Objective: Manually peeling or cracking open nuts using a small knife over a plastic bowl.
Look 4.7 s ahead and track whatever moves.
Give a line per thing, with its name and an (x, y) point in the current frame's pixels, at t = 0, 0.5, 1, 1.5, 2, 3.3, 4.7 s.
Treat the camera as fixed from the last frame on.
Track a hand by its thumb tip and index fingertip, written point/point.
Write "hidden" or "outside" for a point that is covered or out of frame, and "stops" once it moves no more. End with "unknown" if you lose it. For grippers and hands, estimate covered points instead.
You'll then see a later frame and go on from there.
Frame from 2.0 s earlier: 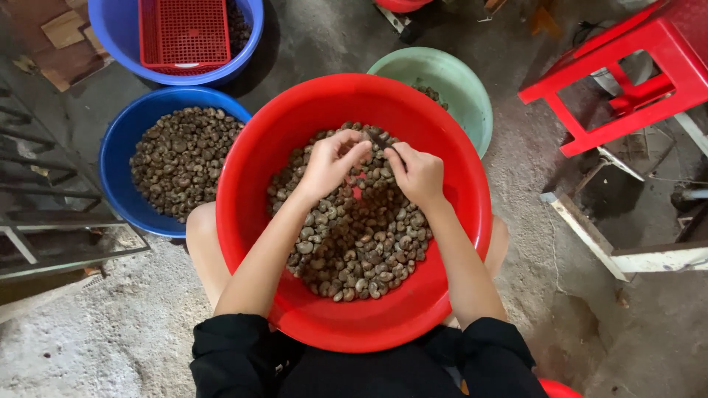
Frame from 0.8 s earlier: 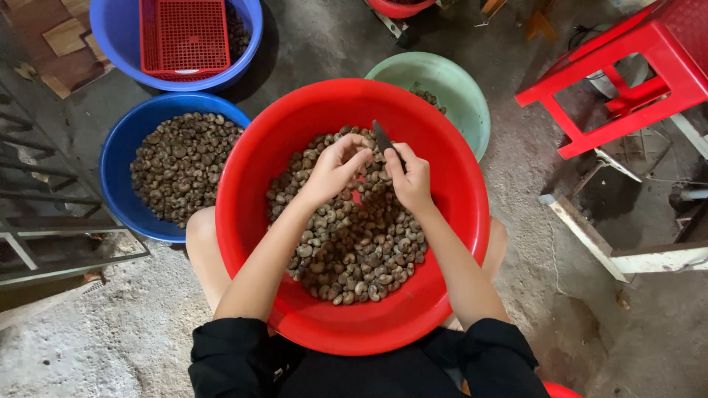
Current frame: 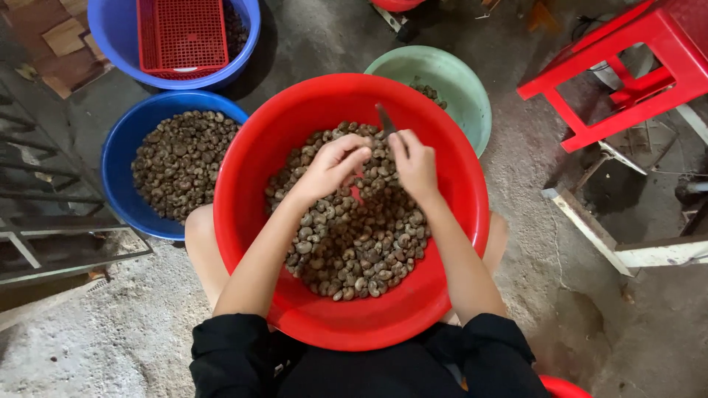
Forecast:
small dark knife: (388, 124) (379, 145) (390, 142) (388, 140) (379, 143) (453, 111) (387, 134)
brown cashew nut: (367, 143) (362, 142) (375, 158) (371, 156) (363, 142) hidden hidden
left hand: (365, 148)/(370, 151) (361, 149)/(366, 155) (374, 165)/(370, 183) (373, 164)/(364, 161) (357, 143)/(360, 162) (363, 196)/(362, 194) (371, 153)/(372, 146)
right hand: (390, 137)/(389, 142) (381, 151)/(385, 154) (381, 156)/(376, 150) (379, 153)/(379, 158) (383, 149)/(389, 154) (432, 116)/(447, 113) (378, 147)/(380, 154)

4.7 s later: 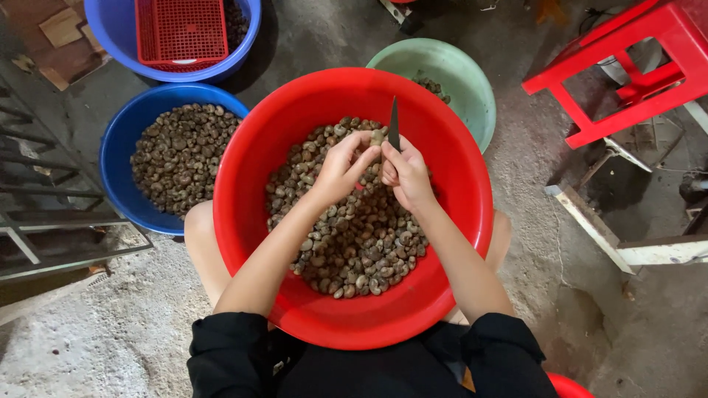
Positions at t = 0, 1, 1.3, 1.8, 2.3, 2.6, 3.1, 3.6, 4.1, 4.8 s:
small dark knife: (394, 128) (392, 151) (386, 149) (395, 138) (397, 134) (389, 140) (389, 130) (399, 126) (389, 142) (497, 99)
brown cashew nut: (377, 138) (358, 137) (363, 135) (377, 151) (374, 138) (369, 132) (375, 154) (377, 136) (375, 144) hidden
left hand: (377, 148)/(378, 141) (361, 146)/(349, 139) (364, 147)/(356, 145) (377, 161)/(365, 150) (373, 145)/(378, 148) (367, 141)/(368, 141) (369, 162)/(369, 147) (375, 147)/(377, 137) (375, 153)/(368, 141) (357, 183)/(344, 165)
right hand: (384, 142)/(386, 149) (394, 151)/(402, 147) (389, 154)/(396, 149) (381, 152)/(381, 152) (399, 140)/(395, 146) (395, 147)/(399, 156) (383, 146)/(387, 161) (400, 139)/(389, 148) (390, 150)/(397, 158) (471, 99)/(497, 98)

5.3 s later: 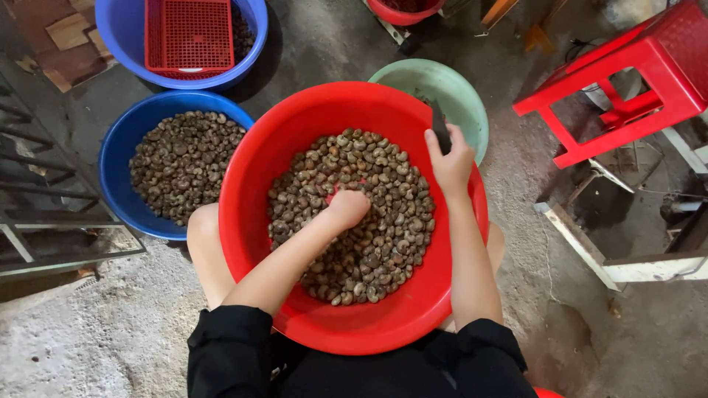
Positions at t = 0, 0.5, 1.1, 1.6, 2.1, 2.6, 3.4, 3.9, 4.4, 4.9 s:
small dark knife: (440, 127) (389, 146) (383, 148) (403, 143) (397, 143) (381, 146) (384, 152) (397, 151) (486, 112) (466, 121)
brown cashew nut: hidden (374, 151) (371, 144) (379, 153) (382, 155) (376, 150) (377, 159) (384, 166) hidden hidden
left hand: (360, 206)/(357, 209) (370, 151)/(377, 147) (369, 149)/(369, 147) (376, 162)/(375, 147) (382, 162)/(384, 148) (373, 157)/(374, 151) (375, 167)/(374, 154) (387, 174)/(382, 165) (367, 185)/(354, 169) (352, 190)/(345, 192)
right hand: (427, 129)/(439, 127) (376, 158)/(379, 149) (389, 155)/(389, 165) (398, 149)/(395, 164) (391, 159)/(388, 163) (387, 154)/(391, 166) (390, 159)/(400, 165) (386, 165)/(391, 160) (456, 115)/(460, 119) (448, 124)/(460, 126)

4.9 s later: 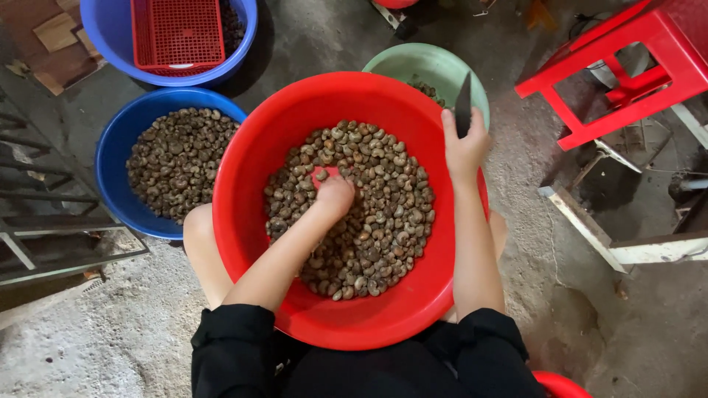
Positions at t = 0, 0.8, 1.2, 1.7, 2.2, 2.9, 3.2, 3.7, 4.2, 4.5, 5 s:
small dark knife: (464, 106) (375, 141) (376, 147) (399, 136) (383, 138) (398, 151) (433, 123) (503, 108) (495, 110) (493, 107) (492, 97)
brown cashew nut: hidden (356, 136) (356, 143) (354, 146) (369, 153) (369, 156) hidden hidden hidden hidden hidden
left hand: (351, 181)/(344, 183) (356, 145)/(352, 132) (354, 151)/(352, 139) (353, 156)/(348, 143) (364, 164)/(370, 155) (359, 157)/(370, 166) (373, 172)/(371, 166) (408, 241)/(415, 221) (351, 175)/(370, 154) (336, 177)/(337, 162) (405, 183)/(403, 181)
right hand: (445, 111)/(457, 112) (383, 151)/(386, 157) (381, 155)/(395, 161) (391, 146)/(394, 152) (379, 154)/(373, 156) (402, 158)/(395, 168) (414, 143)/(417, 141) (502, 95)/(492, 92) (492, 102)/(477, 107) stops

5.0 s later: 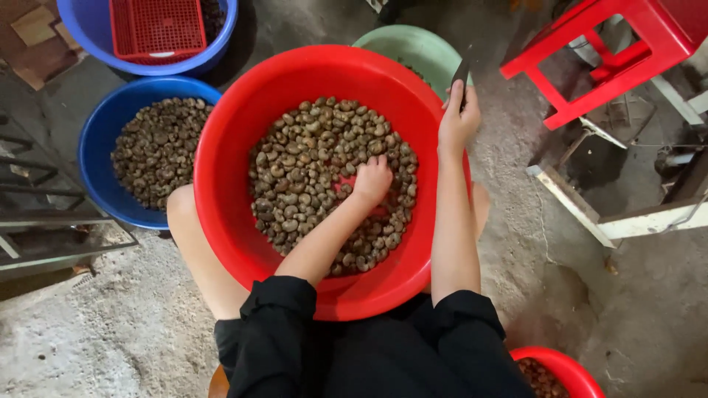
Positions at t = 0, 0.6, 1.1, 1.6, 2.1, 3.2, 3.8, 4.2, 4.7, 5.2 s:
small dark knife: (461, 77) (428, 78) (352, 111) (340, 126) (354, 118) (352, 122) (359, 119) (345, 129) (356, 129) (455, 80)
brown cashew nut: hidden hidden (338, 130) (322, 123) (324, 134) (331, 134) (344, 135) (332, 127) (342, 139) hidden
left hand: (386, 172)/(384, 169) (392, 174)/(388, 158) (341, 140)/(337, 124) (325, 128)/(317, 117) (326, 143)/(322, 132) (331, 141)/(329, 137) (347, 147)/(343, 132) (333, 137)/(334, 129) (340, 147)/(336, 137) (303, 153)/(301, 155)
right hand: (459, 80)/(448, 92) (428, 84)/(418, 97) (344, 125)/(348, 122) (347, 136)/(349, 140) (360, 130)/(356, 140) (357, 130)/(358, 138) (356, 139)/(350, 139) (350, 137)/(352, 143) (338, 143)/(353, 138) (435, 77)/(452, 75)

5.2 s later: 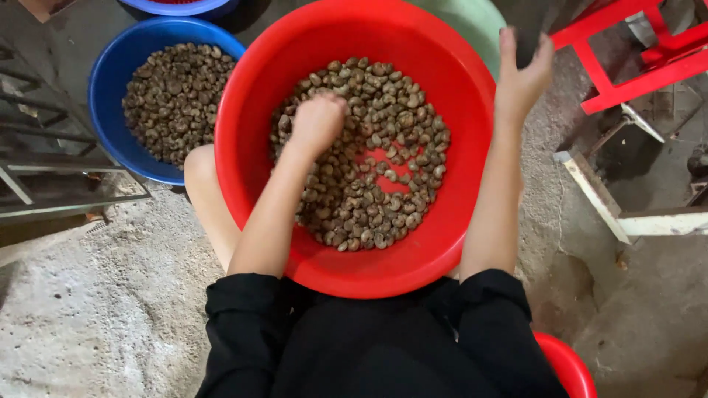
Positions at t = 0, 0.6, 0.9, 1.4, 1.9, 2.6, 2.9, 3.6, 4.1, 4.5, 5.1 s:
small dark knife: (528, 39) (432, 70) (406, 78) (414, 75) (395, 95) (393, 101) (396, 97) (411, 105) (421, 85) (424, 84) (417, 92)
brown cashew nut: hidden hidden (386, 102) (386, 89) (374, 87) (376, 94) (373, 92) (382, 95) (391, 105) (383, 91) (381, 104)
left hand: (336, 110)/(333, 112) (360, 122)/(354, 115) (390, 117)/(383, 94) (387, 101)/(392, 86) (377, 97)/(372, 90) (377, 102)/(378, 102) (375, 101)/(367, 93) (377, 106)/(388, 115) (391, 122)/(381, 104) (377, 102)/(380, 96) (377, 111)/(369, 104)
right hand: (505, 33)/(524, 32) (419, 82)/(425, 79) (391, 94)/(394, 95) (399, 94)/(399, 97) (398, 94)/(408, 97) (393, 103)/(405, 104) (400, 98)/(414, 102) (406, 103)/(421, 105) (400, 101)/(401, 97) (409, 94)/(409, 91) (403, 102)/(409, 101)

